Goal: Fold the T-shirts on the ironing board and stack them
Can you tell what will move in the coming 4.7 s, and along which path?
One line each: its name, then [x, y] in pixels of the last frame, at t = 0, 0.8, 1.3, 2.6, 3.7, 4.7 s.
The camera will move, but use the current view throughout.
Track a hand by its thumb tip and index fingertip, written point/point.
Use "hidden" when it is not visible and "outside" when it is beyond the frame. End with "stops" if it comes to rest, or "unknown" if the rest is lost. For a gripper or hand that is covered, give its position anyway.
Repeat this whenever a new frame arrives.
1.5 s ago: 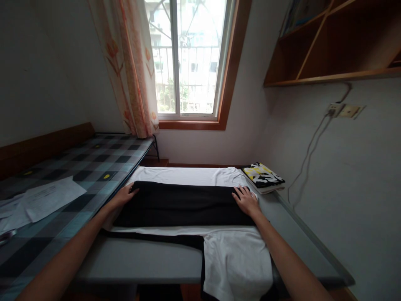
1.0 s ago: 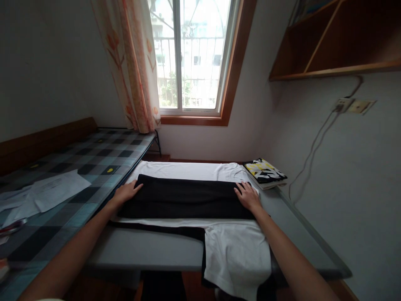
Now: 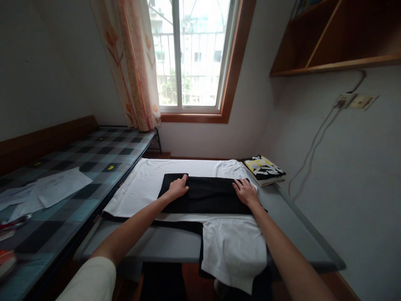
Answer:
plain black T-shirt: [208, 195] [208, 195] [209, 195] [208, 196] [201, 183] [200, 183]
left hand: [186, 187]/[187, 180] [185, 189]/[183, 178] [194, 187]/[191, 177] [170, 182]/[166, 174] [184, 187]/[186, 177] [190, 180]/[191, 178]
right hand: [234, 184]/[235, 180] [234, 185]/[234, 181] [234, 185]/[236, 177] [243, 182]/[247, 179] unknown

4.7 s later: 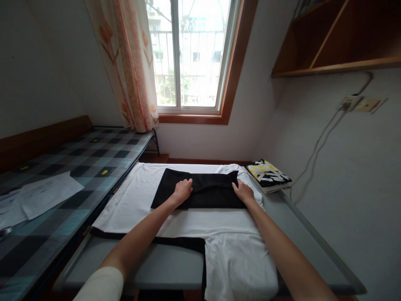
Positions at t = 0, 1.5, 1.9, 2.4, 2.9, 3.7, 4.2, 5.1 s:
plain black T-shirt: [200, 190] [203, 190] [202, 191] [203, 190] [203, 190] [191, 190] stops
left hand: [190, 187]/[191, 185] [173, 174]/[173, 172] [184, 189]/[185, 180] [195, 191]/[198, 182] [195, 192]/[196, 183] [188, 184]/[192, 177] [191, 194]/[194, 187] [195, 190]/[197, 179]
right hand: [233, 183]/[236, 183] [185, 210]/[181, 199] [212, 188]/[212, 184] [235, 185]/[240, 187] [234, 180]/[235, 183] [199, 191]/[200, 179] [197, 171]/[195, 168] [199, 167]/[197, 163]

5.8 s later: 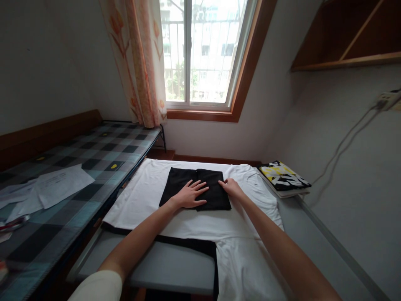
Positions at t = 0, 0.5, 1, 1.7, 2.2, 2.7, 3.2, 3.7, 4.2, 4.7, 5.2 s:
plain black T-shirt: [197, 189] [198, 189] [212, 189] [195, 187] [193, 188] [194, 189] [195, 188] [212, 188] [209, 186] [213, 187] [209, 186]
left hand: [206, 202]/[210, 188] [200, 190]/[201, 178] [200, 192]/[200, 181] [191, 181]/[185, 168] [189, 178]/[189, 168] [191, 176]/[191, 169] [190, 172]/[186, 171] [198, 184]/[200, 178] [204, 186]/[204, 175] [203, 189]/[203, 182] [231, 200]/[230, 200]
right hand: [219, 181]/[222, 186] [218, 181]/[222, 179] [235, 181]/[238, 182] [198, 192]/[197, 179] [194, 196]/[193, 182] [204, 193]/[205, 185] [206, 194]/[210, 192] [220, 174]/[218, 170] [207, 186]/[212, 176] [228, 192]/[232, 186] [239, 187]/[238, 198]

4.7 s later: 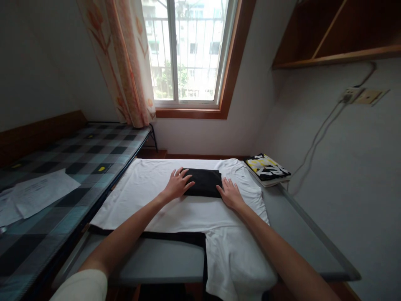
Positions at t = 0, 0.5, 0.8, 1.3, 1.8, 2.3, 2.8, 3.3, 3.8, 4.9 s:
plain black T-shirt: [203, 182] [199, 182] [207, 187] [250, 163] [266, 165] stops
white T-shirt: [188, 207] [188, 207] [188, 207] [188, 207] [188, 207] [188, 207] [188, 207] [193, 195] [193, 192] [191, 189]
black T-shirt with pink lettering: [193, 238] [193, 238] [193, 238] [193, 238] [193, 238] [193, 238] [193, 238] [193, 237] [192, 227] [193, 218]
left hand: [193, 184]/[193, 178] [220, 193]/[219, 193] [231, 195]/[228, 195] [191, 183]/[193, 186] [193, 185]/[195, 189] [194, 186]/[194, 190] [183, 187]/[181, 176] [149, 198]/[142, 183] unknown
right hand: [217, 186]/[221, 179] [226, 180]/[226, 190] [224, 176]/[222, 183] [257, 149]/[255, 144] [274, 168]/[278, 168] [278, 174]/[288, 171] [231, 192]/[231, 184] unknown

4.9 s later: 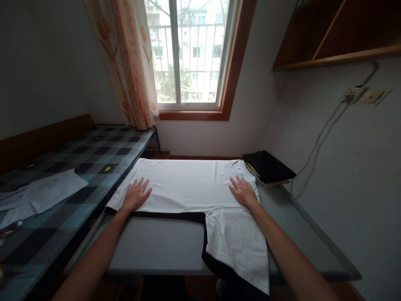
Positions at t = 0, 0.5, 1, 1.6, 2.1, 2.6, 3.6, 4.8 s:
white T-shirt: [190, 186] [191, 186] [191, 184] [192, 185] [192, 186] [189, 184] [188, 185] [181, 183]
black T-shirt with pink lettering: [194, 217] [223, 228] stops
right hand: [230, 187]/[231, 178] [239, 187]/[237, 182] [249, 185]/[245, 185] [249, 185]/[245, 185] [249, 185]/[245, 185] [252, 184]/[248, 184] [250, 197]/[247, 192] [220, 173]/[220, 171]

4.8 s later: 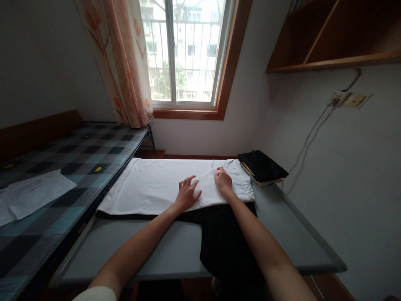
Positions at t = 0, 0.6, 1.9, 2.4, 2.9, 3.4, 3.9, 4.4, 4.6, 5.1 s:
white T-shirt: [178, 184] [182, 184] [187, 184] [187, 191] [187, 192] [185, 181] [184, 177] stops
left hand: [200, 193]/[200, 182] [198, 210]/[202, 194] [122, 213]/[132, 214] [116, 231]/[120, 234] [90, 235]/[103, 230] [105, 189]/[105, 188] [124, 168]/[124, 168] [128, 167]/[125, 165] [127, 171]/[124, 165] [126, 193]/[135, 183]
right hand: [216, 173]/[216, 170] [232, 202]/[229, 191] [254, 203]/[246, 199] [262, 212]/[255, 209] [260, 208]/[254, 204] [258, 186]/[253, 183] [240, 174]/[239, 173] [239, 172]/[238, 172] [236, 172]/[235, 169] [219, 186]/[217, 178]

